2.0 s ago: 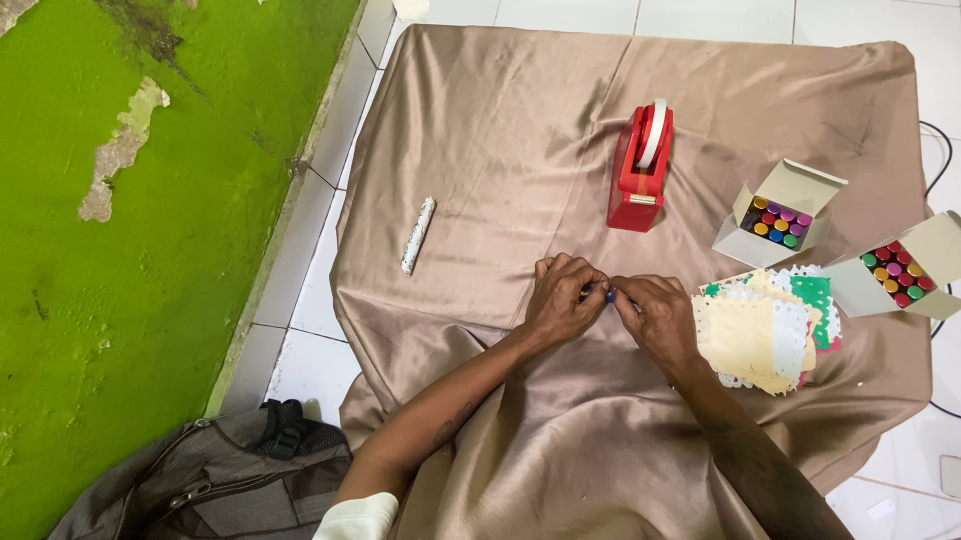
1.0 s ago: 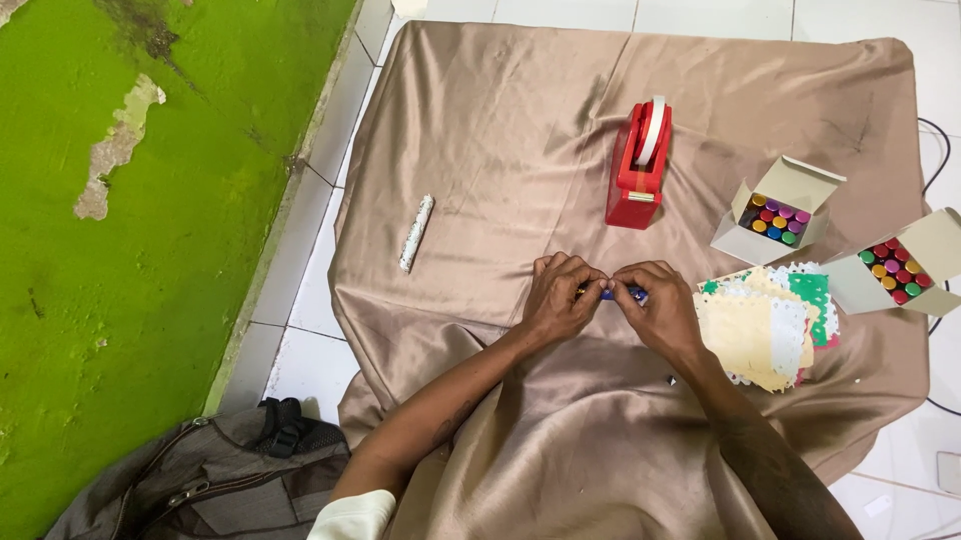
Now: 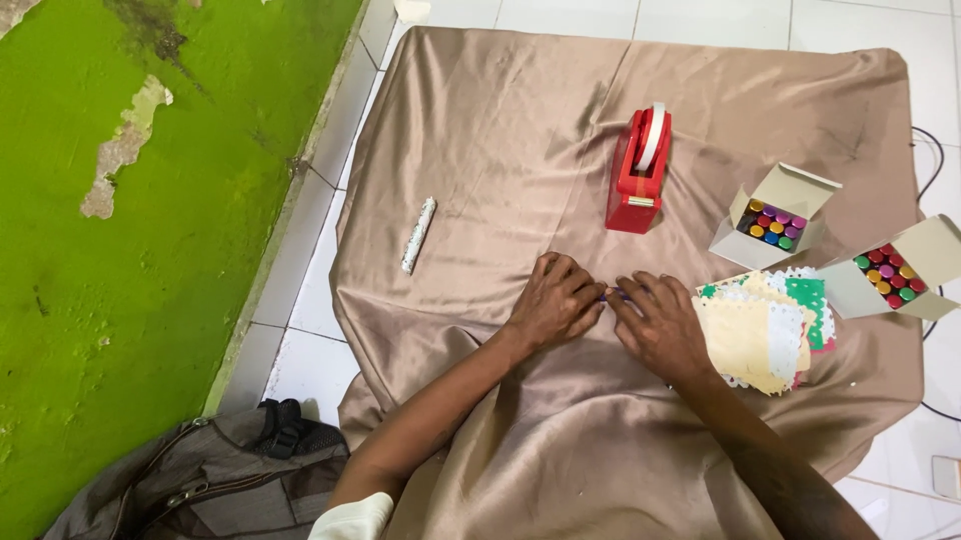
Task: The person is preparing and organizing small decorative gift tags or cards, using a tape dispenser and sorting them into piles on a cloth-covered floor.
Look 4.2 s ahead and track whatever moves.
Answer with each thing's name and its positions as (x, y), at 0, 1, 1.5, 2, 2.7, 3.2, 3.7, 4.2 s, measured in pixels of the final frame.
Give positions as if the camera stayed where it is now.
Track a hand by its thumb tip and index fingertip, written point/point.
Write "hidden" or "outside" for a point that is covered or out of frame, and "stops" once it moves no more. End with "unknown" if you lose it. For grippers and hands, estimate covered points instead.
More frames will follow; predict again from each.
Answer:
purple patterned wrapped tube: (605, 297) (422, 232) (419, 236) (417, 247) stops
left hand: (604, 300)/(599, 293) (433, 242)/(426, 236) (433, 246)/(420, 234) (534, 257)/(529, 239) (606, 297)/(603, 278) (617, 297)/(613, 277) (614, 311)/(613, 292) (612, 319)/(611, 297)
right hand: (618, 311)/(608, 293) (611, 315)/(610, 294) (609, 315)/(610, 295) (612, 316)/(610, 294) (535, 518)/(543, 492) unknown

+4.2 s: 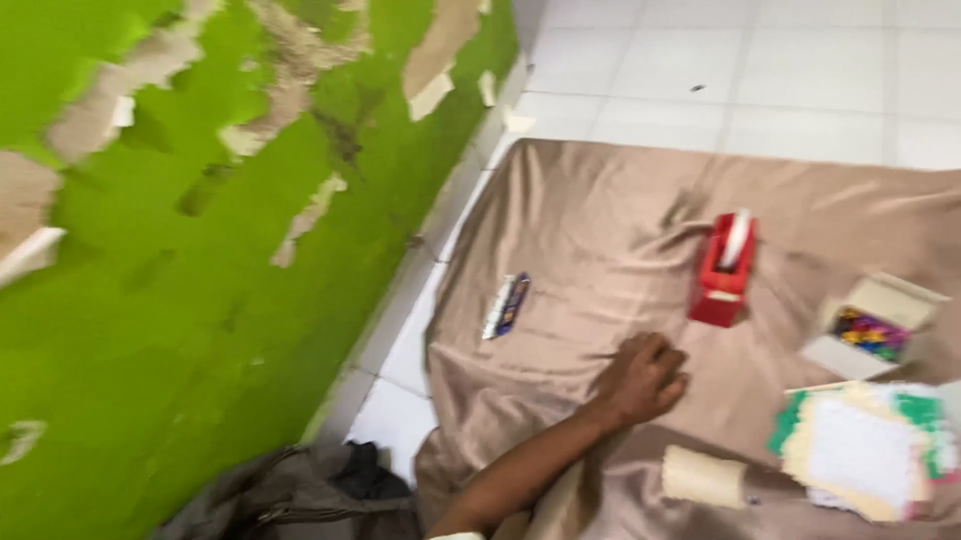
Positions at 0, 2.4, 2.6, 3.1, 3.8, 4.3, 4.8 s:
cream scalloped paper square: (704, 477) (704, 477) (704, 477) (704, 477) (690, 436) (742, 328) (701, 351)
left hand: (689, 387)/(687, 366) (675, 368)/(672, 352) (672, 364)/(670, 350) (679, 364)/(675, 347) (678, 361)/(673, 343) (677, 371)/(678, 310) (680, 365)/(665, 306)
right hand: (566, 103)/(574, 94) (957, 474)/(960, 468) (827, 456)/(846, 393) (842, 451)/(837, 427) (687, 472)/(681, 463) (755, 389)/(736, 368) (872, 380)/(847, 384)

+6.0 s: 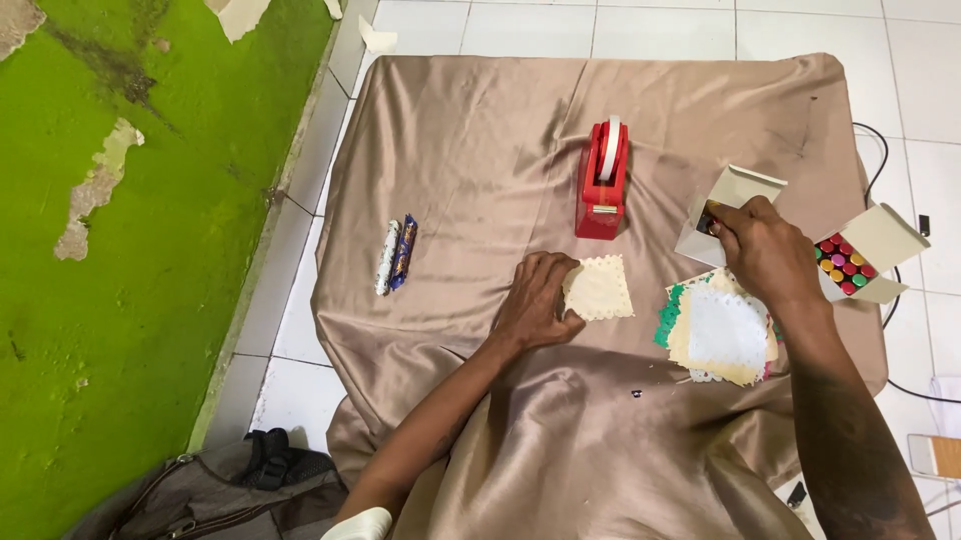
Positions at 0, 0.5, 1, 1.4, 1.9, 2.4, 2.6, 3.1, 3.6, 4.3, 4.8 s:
small glass vial with gold cap: hidden hidden hidden (668, 295) (610, 310) (596, 311) (598, 310) (594, 316) stops
left hand: (570, 315)/(576, 264) (555, 281)/(572, 263) (560, 300)/(577, 271) (570, 313)/(574, 258) (557, 281)/(566, 265) (546, 285)/(566, 269) (532, 273)/(556, 258) (584, 322)/(583, 312) (577, 312)/(583, 309) (583, 333)/(586, 309) (581, 320)/(581, 312)
right hand: (722, 226)/(717, 209) (714, 240)/(712, 227) (730, 243)/(725, 230) (690, 303)/(687, 282) (626, 317)/(624, 307) (614, 319)/(604, 311) (613, 317)/(604, 307) (609, 321)/(599, 311) (595, 338)/(596, 324) (595, 308)/(596, 307) (604, 327)/(600, 304)

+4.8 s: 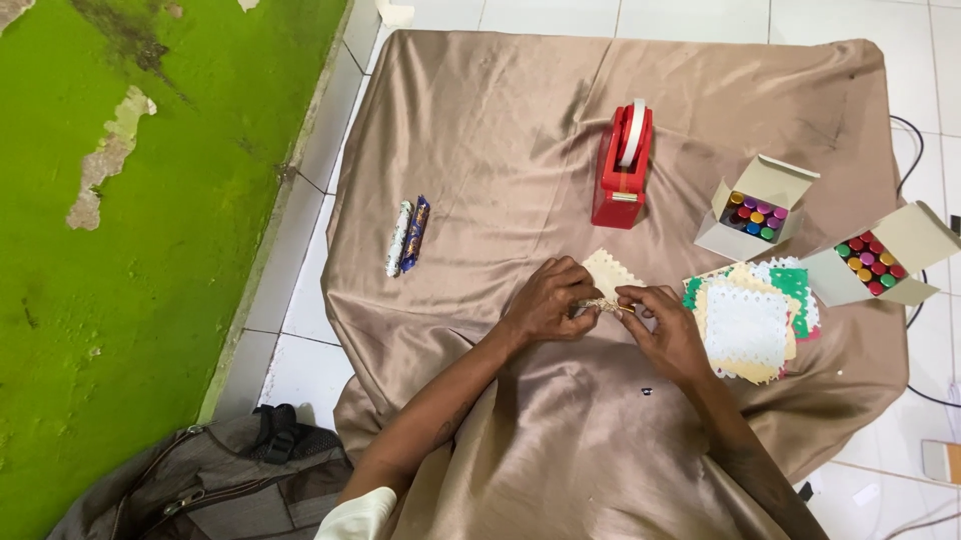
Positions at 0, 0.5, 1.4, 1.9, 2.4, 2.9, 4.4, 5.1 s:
left hand: (596, 308)/(596, 300) (595, 310)/(595, 300) (597, 314)/(590, 304) (599, 317)/(593, 305) (589, 312)/(589, 307) (589, 346)/(594, 304) (596, 335)/(598, 315) (599, 326)/(599, 319)
right hand: (619, 316)/(616, 292) (631, 317)/(625, 306) (622, 326)/(617, 307) (619, 316)/(623, 313) (618, 319)/(615, 311) (628, 337)/(620, 319) (615, 326)/(613, 322) (614, 318)/(616, 314)

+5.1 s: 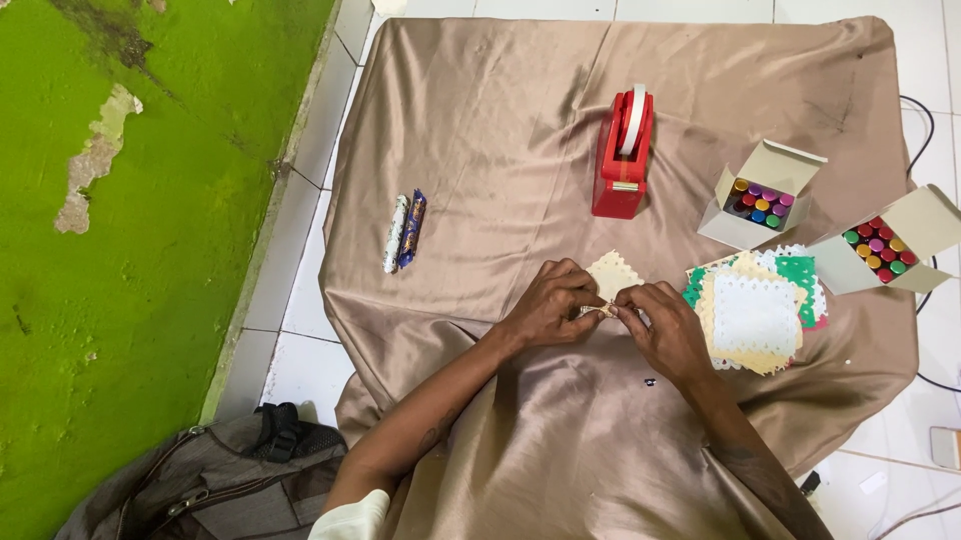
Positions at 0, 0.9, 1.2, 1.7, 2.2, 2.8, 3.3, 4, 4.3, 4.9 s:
small glass vial with gold cap: (607, 309) hidden hidden (607, 299) (608, 301) (607, 297) (608, 289) (613, 286) (612, 282) (609, 289)
left hand: (600, 317)/(600, 310) (599, 310)/(596, 305) (598, 305)/(595, 305) (603, 303)/(600, 296) (604, 304)/(599, 295) (605, 300)/(600, 292) (604, 297)/(604, 279) (603, 286)/(595, 282) (599, 286)/(596, 275) (601, 293)/(593, 289)
right hand: (615, 309)/(617, 305) (611, 309)/(610, 303) (611, 306)/(610, 300) (613, 303)/(612, 300) (617, 304)/(612, 298) (614, 305)/(613, 296) (616, 296)/(614, 290) (617, 294)/(619, 282) (618, 288)/(618, 281) (620, 296)/(619, 291)

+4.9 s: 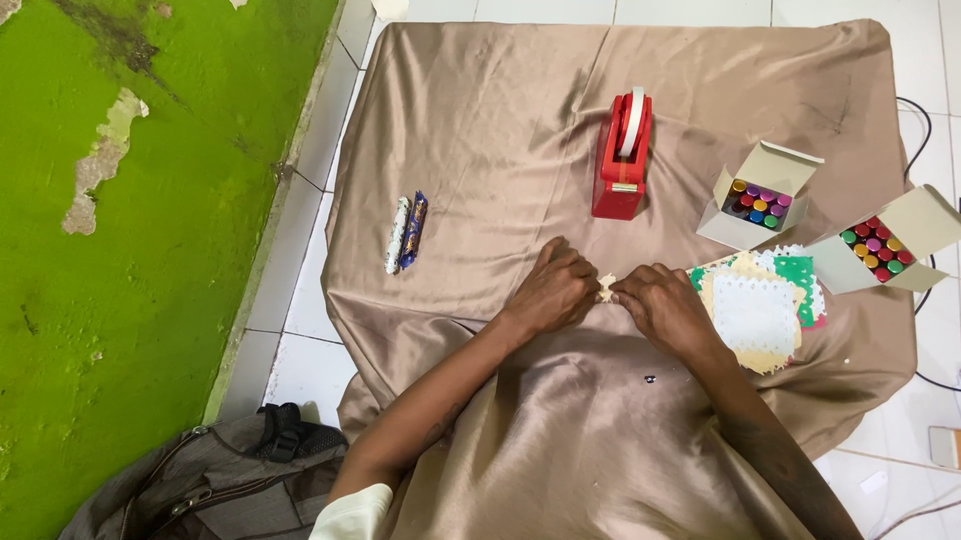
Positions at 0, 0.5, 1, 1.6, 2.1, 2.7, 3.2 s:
small glass vial with gold cap: (607, 293) (610, 291) (615, 283) (615, 276) (609, 278) (607, 274) (620, 273)
left hand: (598, 296)/(590, 292) (601, 297)/(598, 286) (605, 282)/(600, 276) stops
right hand: (617, 300)/(615, 294) (615, 296)/(614, 287) (623, 291)/(617, 280) (621, 293)/(614, 271) (614, 280)/(610, 272) (614, 275)/(612, 274) (672, 177)/(692, 181)

